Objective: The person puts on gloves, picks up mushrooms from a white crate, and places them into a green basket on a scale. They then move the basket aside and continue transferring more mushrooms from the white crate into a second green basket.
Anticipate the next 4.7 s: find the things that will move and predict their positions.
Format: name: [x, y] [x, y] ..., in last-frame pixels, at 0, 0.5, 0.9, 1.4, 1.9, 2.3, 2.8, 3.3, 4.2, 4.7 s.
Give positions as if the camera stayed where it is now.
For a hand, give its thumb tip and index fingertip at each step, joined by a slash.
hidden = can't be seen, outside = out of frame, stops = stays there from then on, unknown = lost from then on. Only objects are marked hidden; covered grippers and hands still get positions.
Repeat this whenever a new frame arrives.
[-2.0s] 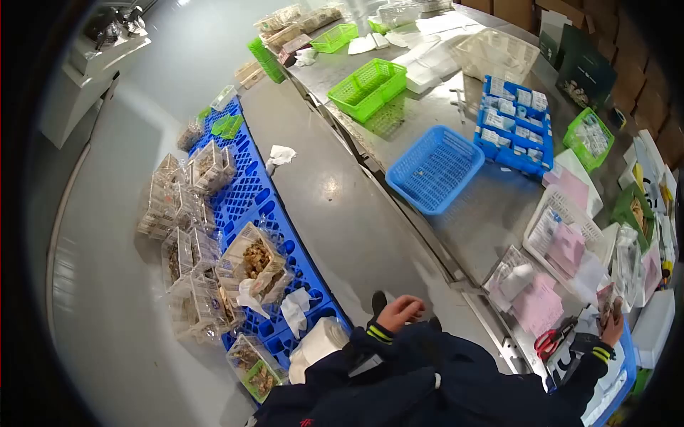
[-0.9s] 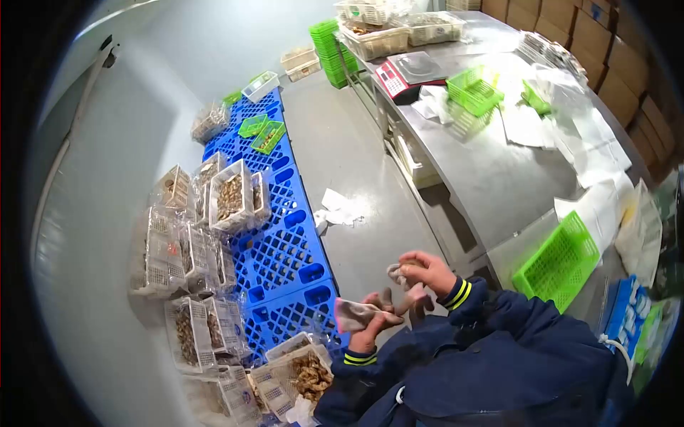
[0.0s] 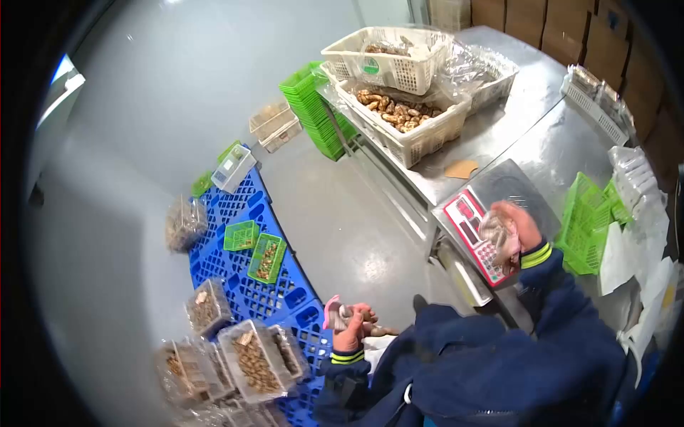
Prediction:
white mushroom crate with loose plastic film: [387, 58] [387, 58] [387, 58] [394, 66] [388, 64] [381, 65] [396, 53] [422, 54] stops
pink striped work glove: [344, 317] [289, 167] [300, 70] [349, 36] [363, 30] [337, 39] [352, 44] [378, 46] [330, 50] [295, 100]
pink striped work glove: [500, 235] [459, 203] stops
left hand: [356, 314]/[362, 310] [291, 158]/[294, 158] [304, 69]/[306, 65] [352, 35]/[355, 35] [364, 32]/[369, 33] [342, 40]/[343, 40] [352, 34]/[356, 34] [383, 39]/[384, 40] [333, 43]/[340, 48] [299, 94]/[308, 99]
right hand: [506, 206]/[493, 214] [483, 119]/[490, 116] [394, 83]/[393, 87] [364, 56]/[365, 63] [374, 58]/[376, 62] [394, 62]/[397, 65] [419, 39]/[423, 39] [442, 51]/[443, 54] [346, 63]/[350, 66] [293, 104]/[305, 107]

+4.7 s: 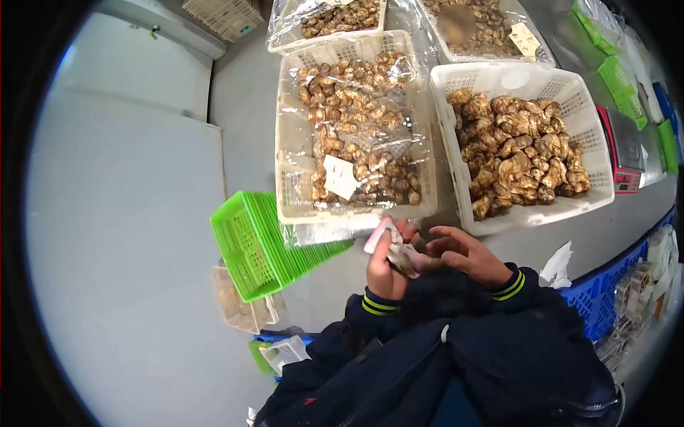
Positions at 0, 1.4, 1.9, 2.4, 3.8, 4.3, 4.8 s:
pink striped work glove: [395, 249] [546, 254] [619, 267] [635, 266] [644, 223] hidden hidden
left hand: [382, 232]/[393, 218] [525, 247]/[528, 238] [607, 290]/[614, 284] [625, 281]/[622, 283] [643, 207]/[641, 211] [631, 177]/[632, 184] [626, 161]/[623, 163]
right hand: [440, 255]/[432, 230] [566, 257]/[561, 252] [618, 288]/[618, 282] [630, 276]/[635, 274] [647, 239]/[645, 237] [640, 170]/[636, 166] [583, 110]/[582, 108]

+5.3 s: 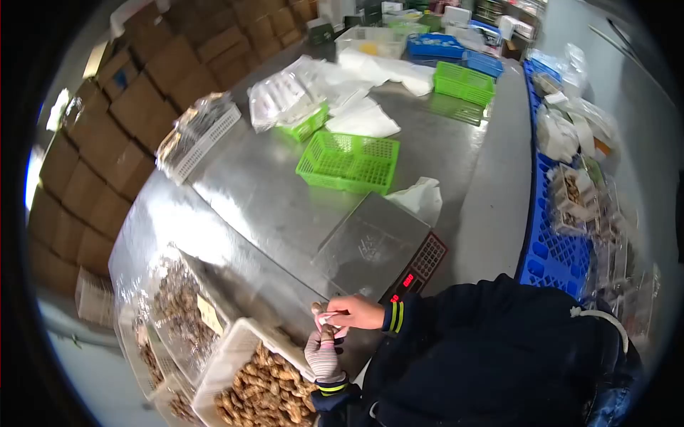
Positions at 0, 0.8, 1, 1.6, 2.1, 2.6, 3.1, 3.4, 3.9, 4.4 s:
green plastic basket: [348, 162] [348, 162] [348, 162] [348, 162] [348, 162] [348, 162] [348, 162] [350, 157] [339, 245] [324, 271]
pink striped work glove: [326, 318] [303, 346] [292, 349] [309, 356] [320, 345] [345, 317] hidden hidden hidden hidden
left hand: [324, 327]/[332, 333] [337, 360]/[334, 363] [345, 361]/[344, 364] [357, 368]/[353, 373] [359, 363]/[355, 370] [401, 352]/[400, 348] [380, 332]/[379, 327] [375, 333]/[376, 329] [359, 378]/[361, 372] outside
right hand: [333, 319]/[332, 314] [316, 369]/[293, 366] [294, 366]/[277, 372] [286, 330]/[278, 364] [301, 323]/[292, 340] [322, 314]/[317, 316] [364, 175]/[365, 169] [360, 169]/[360, 160] [399, 252]/[387, 241] [271, 386]/[260, 385]

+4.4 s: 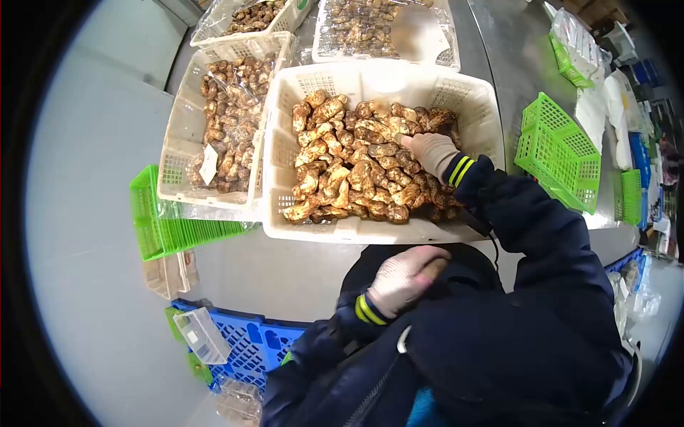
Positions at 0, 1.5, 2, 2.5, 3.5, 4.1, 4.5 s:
handful of brown mushrooms: hidden hidden [440, 133] [404, 151] [436, 162] [573, 152] [560, 158]
handful of brown mushrooms: hidden hidden [344, 175] [364, 174] [343, 159] [396, 167] [565, 159]
left hand: [440, 265]/[445, 255] [340, 186]/[336, 164] [347, 190]/[344, 158] [361, 180]/[363, 162] [339, 129]/[350, 126] [415, 127]/[425, 137] [561, 136]/[562, 144]
right hand: [419, 155]/[402, 141] [368, 174]/[363, 151] [438, 125]/[426, 117] [402, 159]/[404, 146] [426, 170]/[424, 167] [576, 143]/[571, 139] [581, 157]/[586, 154]

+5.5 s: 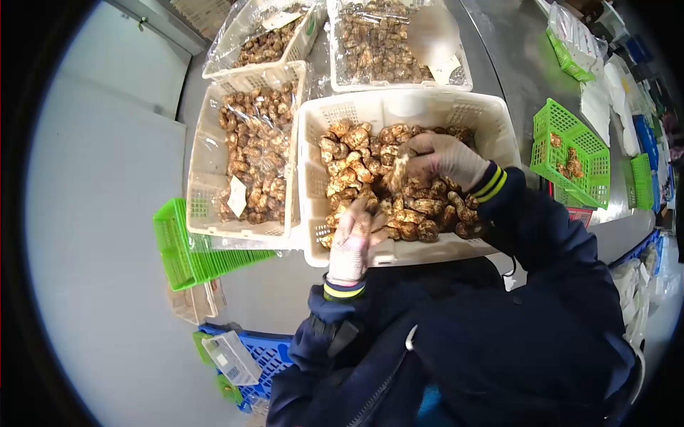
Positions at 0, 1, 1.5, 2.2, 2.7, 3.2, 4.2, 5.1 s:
brown mushroom: [401, 169] [460, 229] [511, 329] [373, 365] hidden hidden hidden hidden
left hand: [366, 219]/[365, 200] [397, 222]/[411, 226] [497, 323]/[492, 325] [471, 357]/[461, 353] [487, 367]/[482, 364] [415, 305]/[423, 298] [335, 205]/[330, 180] [353, 200]/[353, 182]
right hand: [406, 170]/[407, 166] [456, 246]/[457, 224] [512, 334]/[505, 329] [377, 363]/[372, 365] [459, 370]/[459, 366] [555, 270]/[551, 257] [367, 195]/[370, 173] [383, 157]/[390, 152]

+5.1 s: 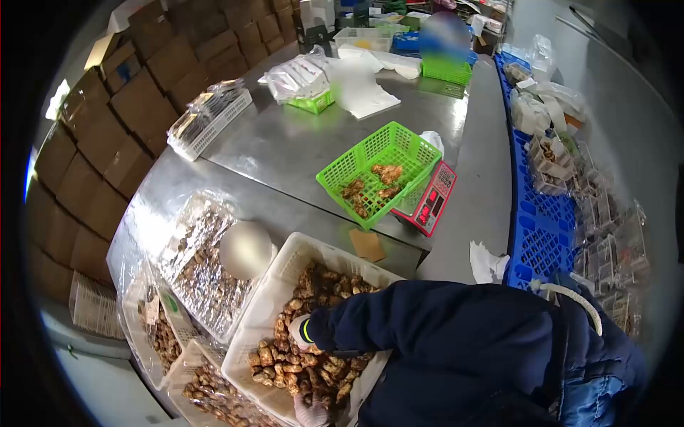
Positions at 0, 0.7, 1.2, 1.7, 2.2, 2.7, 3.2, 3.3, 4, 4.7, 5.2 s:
green plastic basket: [379, 173] [379, 173] [379, 173] [379, 173] [379, 173] [379, 173] [379, 173] [379, 173] [377, 168] [361, 190] [361, 190]
handful of brown mushrooms: hidden [299, 338] [338, 206] [373, 177] [373, 177] [373, 177] [373, 177] hidden hidden hidden hidden
handful of brown mushrooms: hidden hidden hidden hidden [308, 336] [310, 344] [346, 232] [377, 173] stops
handful of brown mushrooms: hidden [305, 390] [302, 407] [309, 395] [310, 385] [319, 387] [327, 389] [327, 391] [366, 188] [355, 196] [355, 196]
left hand: [319, 391]/[307, 385] [310, 391]/[301, 382] [279, 415]/[278, 400] [312, 397]/[305, 395] [330, 390]/[323, 388] [335, 394]/[323, 388] [339, 397]/[323, 386] [336, 398]/[322, 389] [362, 180]/[352, 177] [322, 409]/[310, 404] [303, 378]/[281, 380]
right hand: [304, 347]/[305, 338] [314, 346]/[290, 331] [327, 211]/[317, 191] [312, 300]/[304, 296] [311, 347]/[303, 332] [322, 347]/[317, 341] [342, 242]/[335, 238] [369, 184]/[374, 174] [410, 154]/[405, 154] [288, 301]/[289, 293] [315, 302]/[307, 291]

